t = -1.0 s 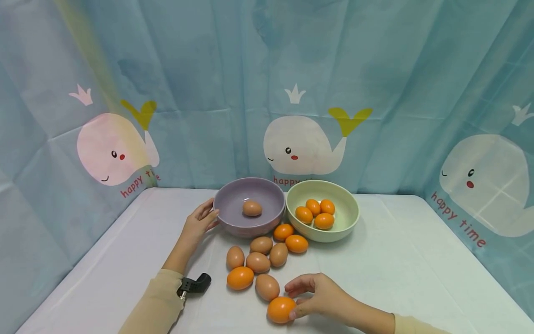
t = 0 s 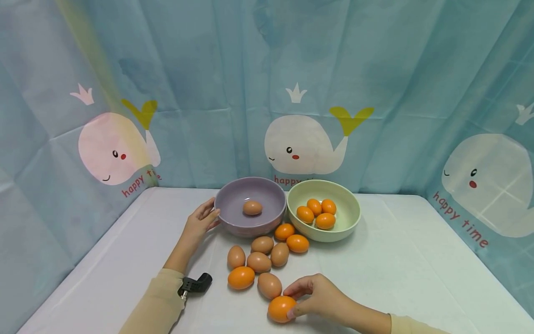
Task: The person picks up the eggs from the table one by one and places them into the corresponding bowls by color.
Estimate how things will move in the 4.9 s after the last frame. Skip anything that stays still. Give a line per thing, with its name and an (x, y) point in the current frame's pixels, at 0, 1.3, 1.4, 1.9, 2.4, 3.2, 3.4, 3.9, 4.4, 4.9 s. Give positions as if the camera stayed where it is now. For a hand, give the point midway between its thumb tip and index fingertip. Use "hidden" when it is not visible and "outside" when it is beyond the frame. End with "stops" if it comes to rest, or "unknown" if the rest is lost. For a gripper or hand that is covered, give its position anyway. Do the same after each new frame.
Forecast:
orange egg: (282, 309) (298, 227) (301, 221) (306, 201) (305, 198) (302, 199) (300, 201) (299, 207) (300, 212) (303, 212)
right hand: (280, 310) (298, 226) (301, 219) (306, 200) (303, 197) (299, 197) (298, 200) (296, 205) (297, 210) (295, 212)

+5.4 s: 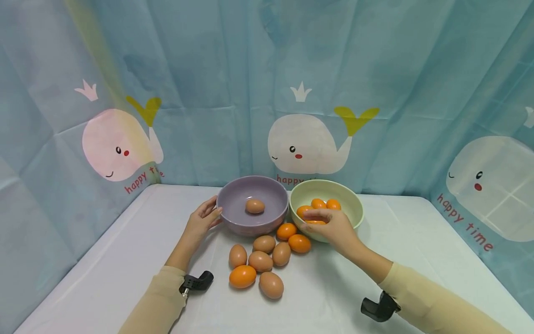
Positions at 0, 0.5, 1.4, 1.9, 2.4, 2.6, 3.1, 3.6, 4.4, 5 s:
brown egg: (271, 285) (271, 285) (271, 285) (271, 285) (271, 285) (270, 285) (269, 286) (269, 286) (267, 239) (265, 217)
right hand: (298, 221) (291, 239) (277, 267) (274, 275) (270, 281) (268, 283) (265, 288) (266, 288) (263, 238) (260, 215)

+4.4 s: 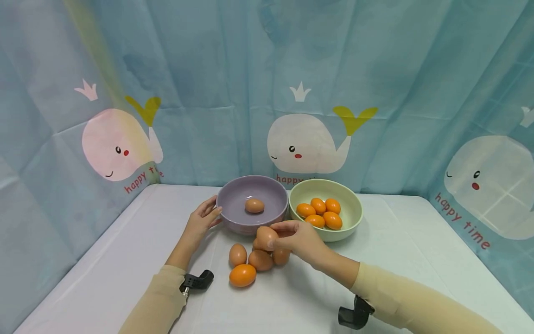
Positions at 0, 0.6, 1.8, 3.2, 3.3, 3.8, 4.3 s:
brown egg: (267, 238) (265, 216) (254, 206) (253, 214) stops
right hand: (263, 237) (260, 214) (251, 202) (247, 214) (247, 214) (248, 218) (247, 209)

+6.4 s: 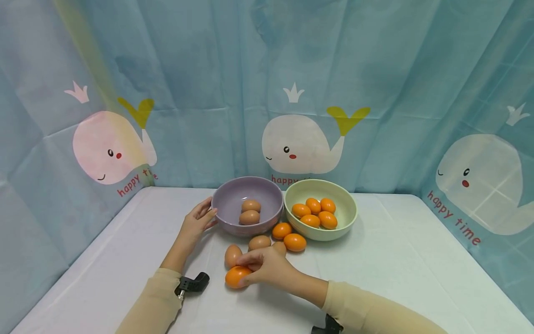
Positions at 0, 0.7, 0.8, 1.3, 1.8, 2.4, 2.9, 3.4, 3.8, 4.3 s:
orange egg: (239, 277) (237, 278) (236, 279) (236, 280) (244, 265) (268, 232) (290, 205) (302, 195) stops
right hand: (231, 275) (228, 282) (227, 282) (227, 285) (236, 268) (263, 233) (286, 204) (297, 193) stops

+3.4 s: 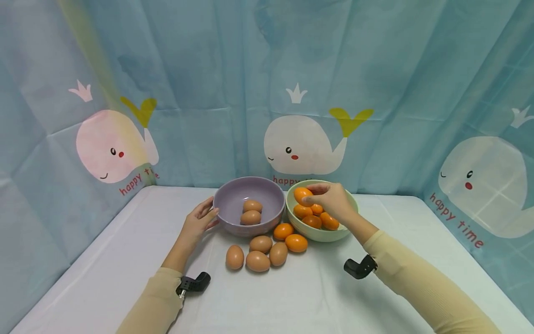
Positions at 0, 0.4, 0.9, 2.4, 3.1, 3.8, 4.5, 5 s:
orange egg: (304, 196) (303, 194) (304, 194) (299, 208) stops
right hand: (299, 194) (299, 192) (298, 193) (294, 205) (292, 208) (284, 241) (273, 250) (273, 253)

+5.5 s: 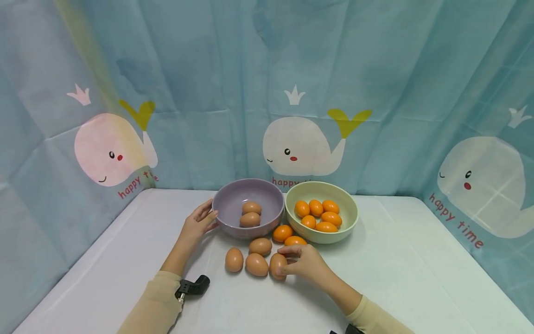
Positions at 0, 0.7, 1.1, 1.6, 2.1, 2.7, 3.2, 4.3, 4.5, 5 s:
brown egg: (279, 266) (279, 263) (272, 243) (258, 214) (250, 204) (243, 206) (242, 210) (244, 217) stops
right hand: (272, 264) (271, 261) (265, 240) (252, 210) (242, 200) (235, 203) (234, 210) (235, 218) (236, 215) (247, 209)

